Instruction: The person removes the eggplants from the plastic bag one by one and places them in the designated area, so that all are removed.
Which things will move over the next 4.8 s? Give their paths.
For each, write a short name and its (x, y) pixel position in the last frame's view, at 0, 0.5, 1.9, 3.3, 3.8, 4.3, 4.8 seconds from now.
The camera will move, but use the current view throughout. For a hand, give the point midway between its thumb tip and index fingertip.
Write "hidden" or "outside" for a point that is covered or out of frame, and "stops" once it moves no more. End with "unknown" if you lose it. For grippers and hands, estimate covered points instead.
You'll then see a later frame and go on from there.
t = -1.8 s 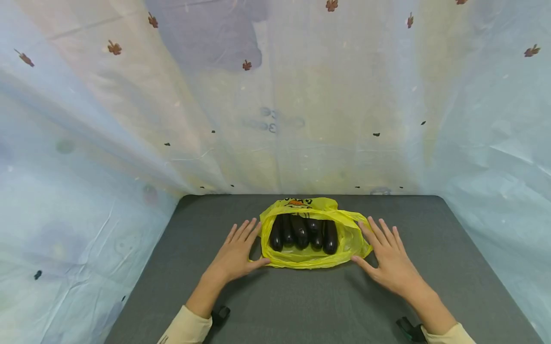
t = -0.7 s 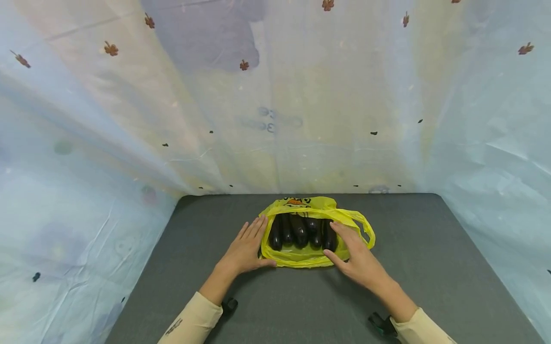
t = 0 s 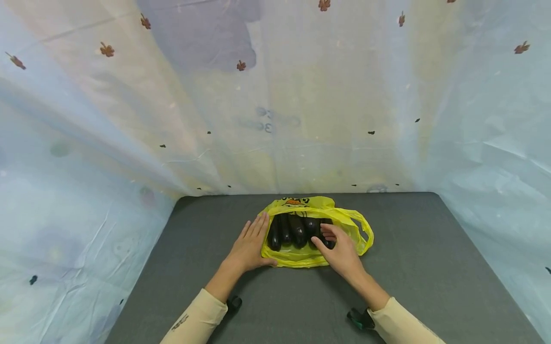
dark eggplant with bright green stem: (311, 224) (311, 224) (312, 223) (318, 229) (324, 234) (331, 238) (337, 241)
right hand: (313, 234) (311, 229) (307, 225) (320, 236) (328, 243) (336, 249) (345, 255)

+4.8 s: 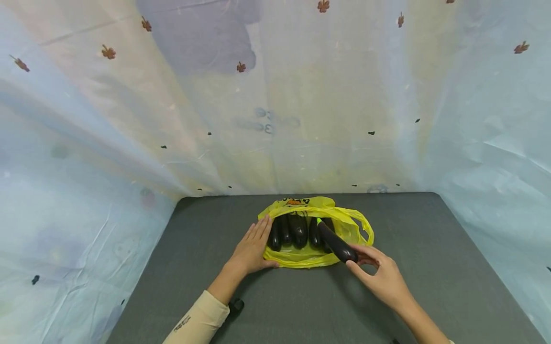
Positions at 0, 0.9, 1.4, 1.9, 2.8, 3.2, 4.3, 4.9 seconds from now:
dark eggplant with bright green stem: (337, 242) (359, 229) (369, 224) (376, 221) (378, 232) (376, 236) (370, 243) (370, 243)
right hand: (345, 255) (368, 245) (377, 240) (383, 237) (382, 243) (379, 245) (373, 255) (372, 255)

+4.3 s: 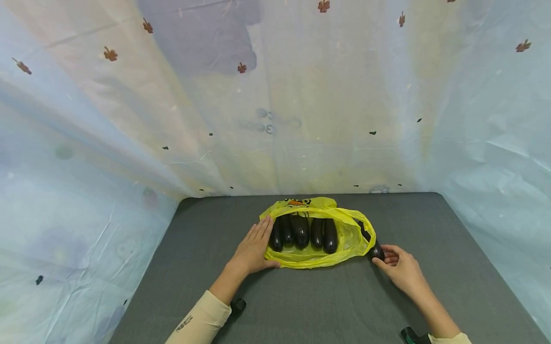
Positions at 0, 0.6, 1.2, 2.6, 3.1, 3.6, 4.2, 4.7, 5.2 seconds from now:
right hand: (375, 255) (375, 255) (374, 255) (369, 250) (352, 248) (337, 248) (322, 247) (312, 243) (303, 237)

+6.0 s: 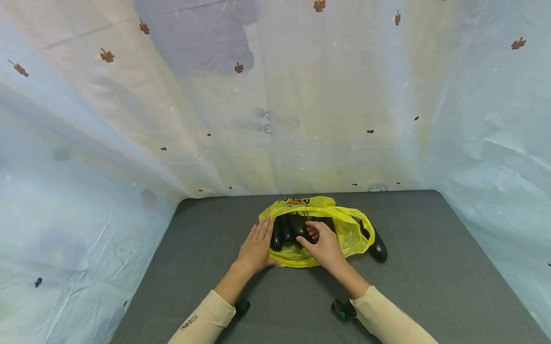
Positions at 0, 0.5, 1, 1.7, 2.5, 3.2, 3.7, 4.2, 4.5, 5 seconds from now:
long dark purple eggplant with pale stem: (299, 226) (299, 226) (299, 227) (300, 227) (302, 227) (304, 229) (307, 231) (312, 235) (316, 237) (324, 240)
right hand: (297, 232) (296, 232) (296, 232) (299, 231) (303, 232) (307, 234) (311, 240) (318, 245) (324, 247) (334, 250)

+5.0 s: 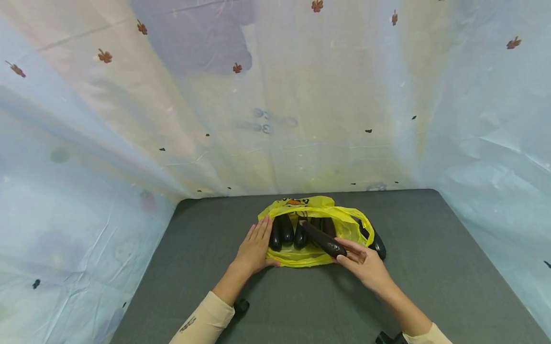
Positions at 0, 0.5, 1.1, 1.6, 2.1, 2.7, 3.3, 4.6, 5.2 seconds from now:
long dark purple eggplant with pale stem: (324, 240) (331, 241) (339, 238) (348, 228) (360, 221) (376, 218) (387, 222) (388, 231) (387, 234)
right hand: (334, 249) (342, 250) (352, 248) (361, 242) (373, 236) (387, 232) (395, 235) (392, 242) (394, 247)

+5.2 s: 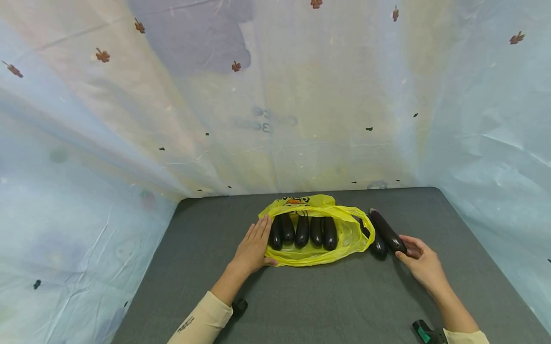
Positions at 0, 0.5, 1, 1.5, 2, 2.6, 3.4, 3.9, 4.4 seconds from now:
right hand: (395, 246) (394, 249) (394, 248) (393, 242) (382, 240) (361, 242) (337, 244) (334, 243) (332, 243)

